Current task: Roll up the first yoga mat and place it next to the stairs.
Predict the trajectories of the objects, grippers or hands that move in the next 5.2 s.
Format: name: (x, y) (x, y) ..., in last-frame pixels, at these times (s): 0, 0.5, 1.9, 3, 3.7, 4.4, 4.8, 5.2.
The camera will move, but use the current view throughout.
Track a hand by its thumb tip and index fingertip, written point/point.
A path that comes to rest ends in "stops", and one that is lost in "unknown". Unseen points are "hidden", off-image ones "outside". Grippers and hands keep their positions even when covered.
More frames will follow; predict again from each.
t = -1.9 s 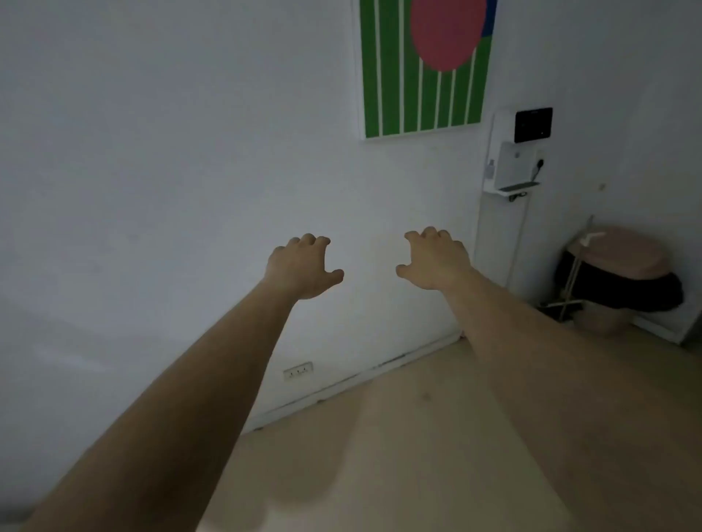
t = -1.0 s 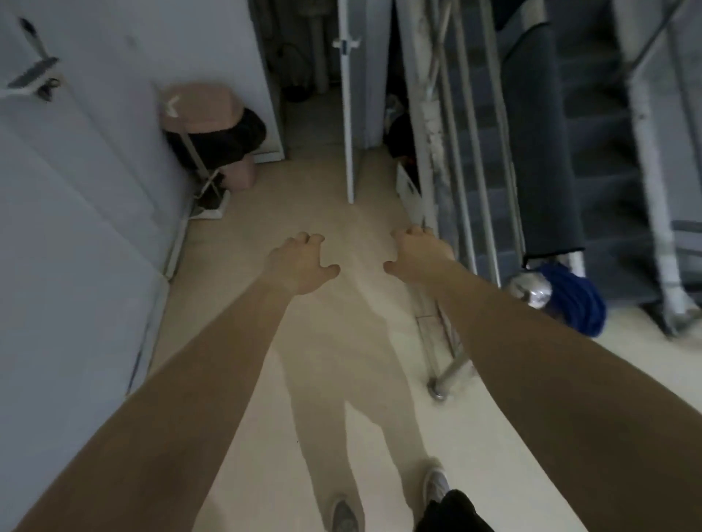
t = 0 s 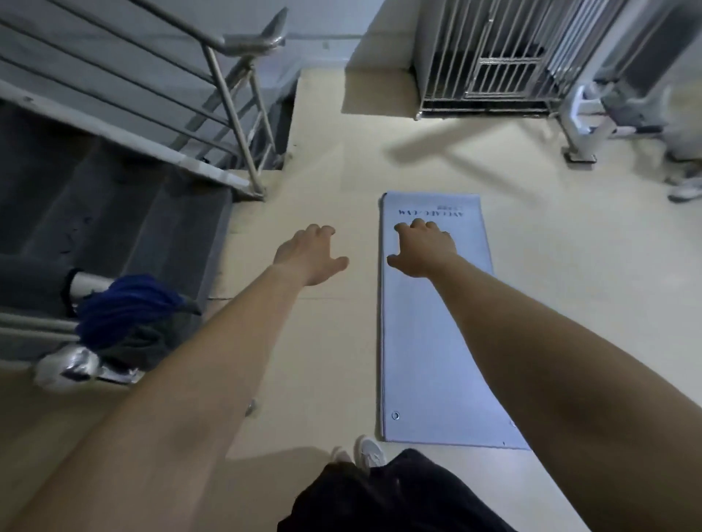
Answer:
blue-gray yoga mat with black underside: (439, 324) (439, 324) (452, 370) (450, 369) (450, 373) (449, 369) (450, 376) (447, 365)
left hand: (351, 259)/(335, 230) (466, 268)/(454, 234) (437, 450)/(439, 426) (431, 416)/(425, 397) (433, 388)/(426, 383) (440, 405)/(435, 385) (439, 396)/(432, 385) (436, 398)/(429, 368)
right hand: (395, 260)/(407, 235) (501, 273)/(516, 249) (467, 449)/(464, 426) (465, 416)/(469, 399) (462, 415)/(470, 392) (468, 407)/(464, 389) (469, 417)/(465, 391) (462, 400)/(464, 374)

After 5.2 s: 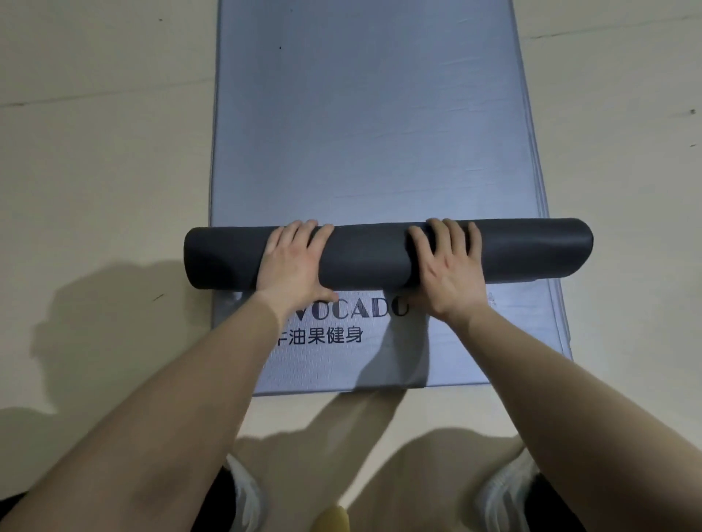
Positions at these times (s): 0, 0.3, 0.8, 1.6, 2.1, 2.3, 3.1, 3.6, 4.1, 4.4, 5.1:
blue-gray yoga mat with black underside: (381, 214) (375, 226) (377, 238) (378, 246) (370, 214) (369, 189) (371, 238) (366, 223) (374, 262) (370, 224) (385, 319)
left hand: (342, 296)/(325, 225) (343, 307)/(332, 241) (347, 302)/(333, 242) (346, 343)/(344, 278) (338, 267)/(318, 215) (344, 278)/(327, 204) (345, 340)/(322, 254) (340, 314)/(325, 241) (345, 348)/(323, 266) (339, 302)/(323, 213) (334, 347)/(329, 271)
right hand: (414, 296)/(418, 229) (420, 308)/(417, 251) (415, 326)/(422, 245) (427, 357)/(418, 273) (420, 311)/(426, 230) (414, 266)/(415, 196) (398, 319)/(410, 224) (414, 306)/(412, 241) (397, 326)/(405, 223) (418, 305)/(414, 221) (414, 380)/(427, 289)

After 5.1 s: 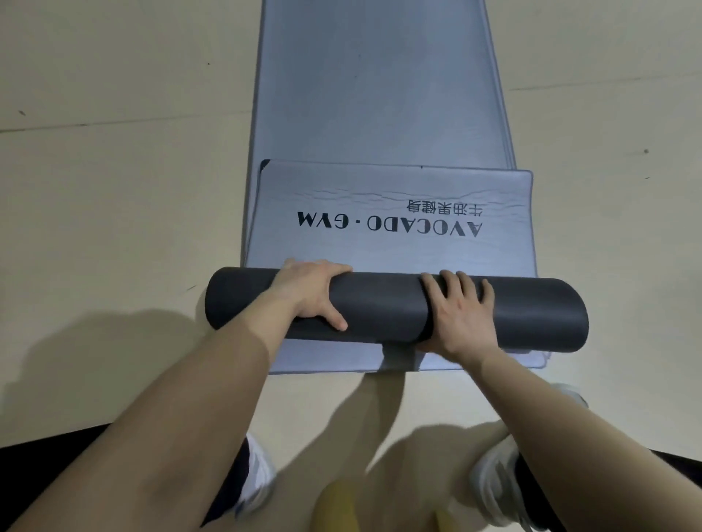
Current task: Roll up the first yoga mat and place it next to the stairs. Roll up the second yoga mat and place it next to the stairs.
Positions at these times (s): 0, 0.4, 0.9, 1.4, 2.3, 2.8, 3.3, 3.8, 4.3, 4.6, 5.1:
blue-gray yoga mat with black underside: (393, 285) (394, 236) (392, 274) (374, 287) (206, 262) outside outside (87, 368) stops
blue-gray yoga mat with black underside: (378, 93) (378, 93) (378, 93) (378, 93) (378, 93) (378, 93) (378, 93) (378, 93) (405, 221) (416, 230) (382, 225)
left hand: (348, 320)/(345, 261) (364, 267)/(351, 200) (342, 320)/(352, 251) (332, 284)/(275, 247) (219, 278)/(224, 284) outside outside (174, 301)/(159, 278) (360, 380)/(364, 320) (346, 366)/(360, 335) (338, 298)/(333, 299)
right hand: (413, 353)/(425, 278) (430, 312)/(437, 231) (425, 326)/(423, 258) (410, 329)/(398, 256) (213, 289)/(263, 277) outside/(45, 303) outside/(10, 345) (234, 271)/(255, 247) (419, 360)/(421, 319) (433, 364)/(419, 331) (438, 309)/(438, 300)

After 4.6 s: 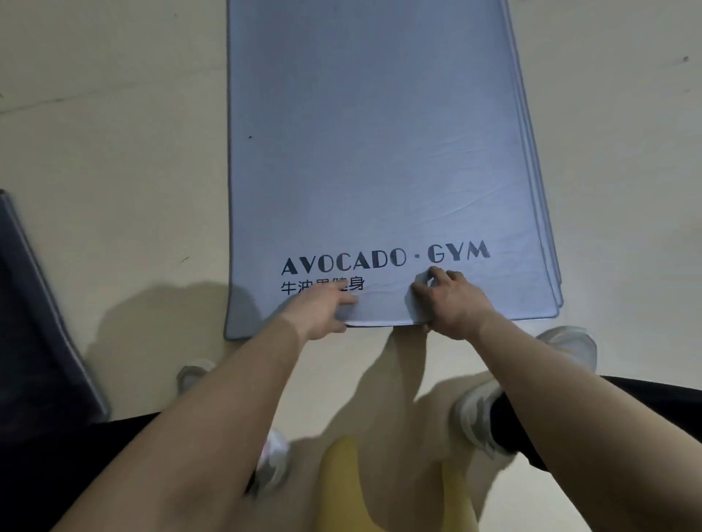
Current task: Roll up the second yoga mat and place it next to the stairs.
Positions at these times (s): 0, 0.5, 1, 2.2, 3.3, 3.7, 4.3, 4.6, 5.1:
blue-gray yoga mat with black underside: (384, 165) (378, 175) (379, 200) (376, 177) (370, 164) (376, 200) (374, 171) (373, 163) (375, 202)
left hand: (342, 328)/(356, 296) (330, 260)/(324, 260) (330, 293)/(323, 261) (335, 242)/(332, 199) (329, 236)/(325, 179) (321, 288)/(337, 242) (338, 246)/(312, 176) (324, 236)/(325, 181) (328, 280)/(322, 235)
right hand: (433, 322)/(419, 288) (436, 263)/(436, 255) (410, 278)/(428, 255) (414, 238)/(416, 194) (416, 222)/(400, 172) (413, 290)/(410, 230) (408, 242)/(409, 182) (417, 231)/(403, 178) (408, 306)/(418, 226)

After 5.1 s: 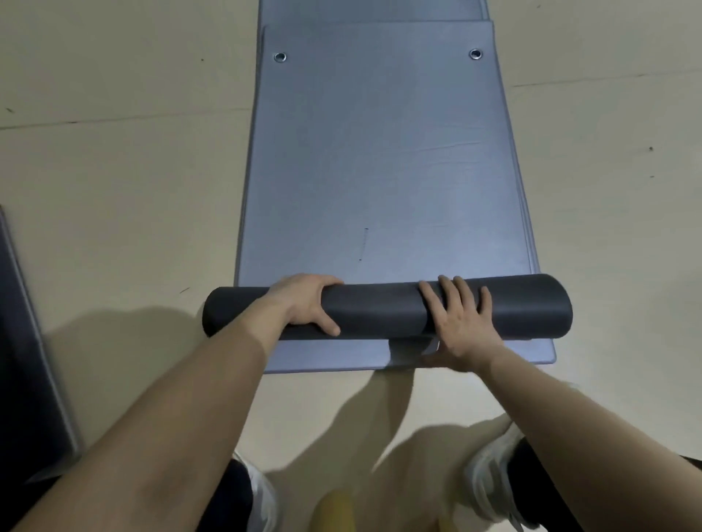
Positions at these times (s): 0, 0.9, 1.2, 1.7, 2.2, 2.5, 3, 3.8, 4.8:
blue-gray yoga mat with black underside: (382, 247) (384, 249) (387, 272) (386, 223) (389, 300) (390, 288) (389, 243) (391, 289) (289, 286)
left hand: (337, 323)/(332, 276) (340, 331)/(345, 272) (343, 340)/(342, 287) (350, 291)/(333, 217) (336, 367)/(344, 304) (340, 327)/(328, 276) (360, 291)/(343, 223) (351, 313)/(335, 256) (281, 295)/(248, 291)
right hand: (414, 353)/(425, 275) (423, 329)/(409, 269) (408, 356)/(415, 287) (419, 301)/(421, 226) (426, 364)/(422, 294) (422, 334)/(428, 273) (418, 294)/(420, 219) (418, 331)/(422, 252) (289, 304)/(317, 286)

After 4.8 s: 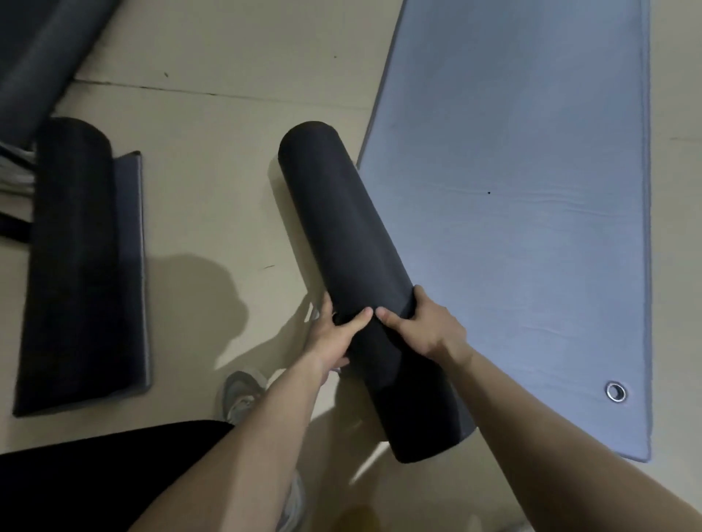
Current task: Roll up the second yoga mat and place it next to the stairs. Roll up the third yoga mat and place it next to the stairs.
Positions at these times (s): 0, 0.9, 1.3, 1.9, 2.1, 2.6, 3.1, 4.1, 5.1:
blue-gray yoga mat with black underside: (371, 291) (256, 235) (152, 250) (171, 265) stops
blue-gray yoga mat with black underside: (516, 203) (516, 203) (516, 203) (516, 203) (516, 203) (519, 237) (506, 234) (494, 260) (495, 265)
left hand: (375, 300)/(337, 285) (220, 244)/(207, 233) (118, 282)/(102, 273) (324, 285)/(324, 267) (419, 354)/(416, 311) (411, 379)/(434, 360) (417, 303)/(424, 297) (421, 307)/(400, 311) (425, 330)/(412, 317)
right hand: (378, 311)/(403, 300) (220, 230)/(255, 231) (103, 270)/(166, 262) (377, 296)/(394, 280) (467, 357)/(479, 329) (509, 410)/(500, 380) (537, 321)/(547, 328) (493, 335)/(526, 351) (482, 382)/(516, 349)

